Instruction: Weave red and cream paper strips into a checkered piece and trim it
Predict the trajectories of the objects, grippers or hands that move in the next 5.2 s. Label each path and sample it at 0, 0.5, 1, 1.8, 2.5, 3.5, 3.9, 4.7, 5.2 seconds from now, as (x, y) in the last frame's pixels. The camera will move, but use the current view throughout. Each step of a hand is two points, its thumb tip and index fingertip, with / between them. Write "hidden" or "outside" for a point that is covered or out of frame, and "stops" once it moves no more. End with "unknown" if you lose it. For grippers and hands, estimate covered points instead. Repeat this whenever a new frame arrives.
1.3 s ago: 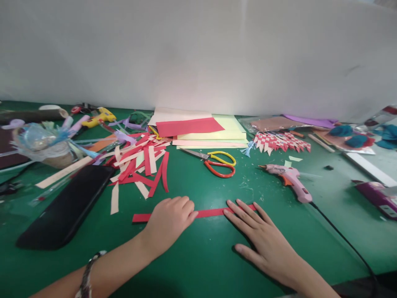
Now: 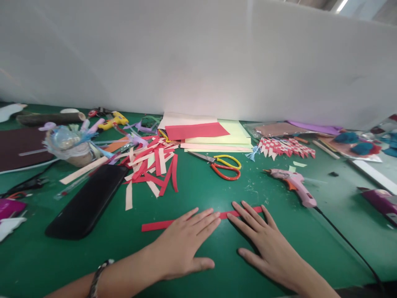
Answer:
long red paper strip: (206, 219) (206, 219) (206, 219) (206, 219) (206, 219) (206, 219) (203, 214) (203, 189) (203, 202)
left hand: (214, 269)/(222, 223) (211, 267)/(217, 219) (210, 265)/(216, 219) (144, 274)/(155, 233) (143, 272)/(153, 231) (164, 238)/(167, 217) (188, 214)/(190, 205) (200, 184)/(190, 192) (191, 193)/(185, 204)
right hand: (238, 249)/(229, 215) (223, 267)/(214, 221) (245, 243)/(236, 213) (252, 241)/(243, 212) (201, 267)/(189, 221) (241, 218)/(228, 206) (216, 201)/(213, 199) (207, 182)/(211, 188) (228, 185)/(227, 192)

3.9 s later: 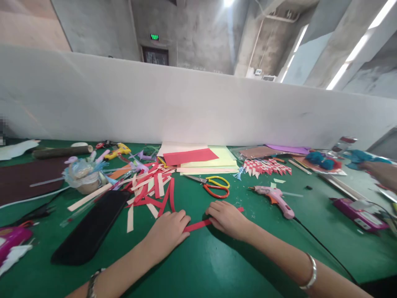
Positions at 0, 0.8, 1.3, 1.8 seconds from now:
long red paper strip: (198, 224) (197, 199) (195, 205) (189, 216)
left hand: (187, 231)/(188, 223) (195, 199)/(188, 208) (189, 205)/(184, 217) (181, 217)/(176, 230)
right hand: (211, 218)/(209, 217) (201, 198)/(205, 203) (217, 199)/(217, 205) (213, 204)/(208, 196)

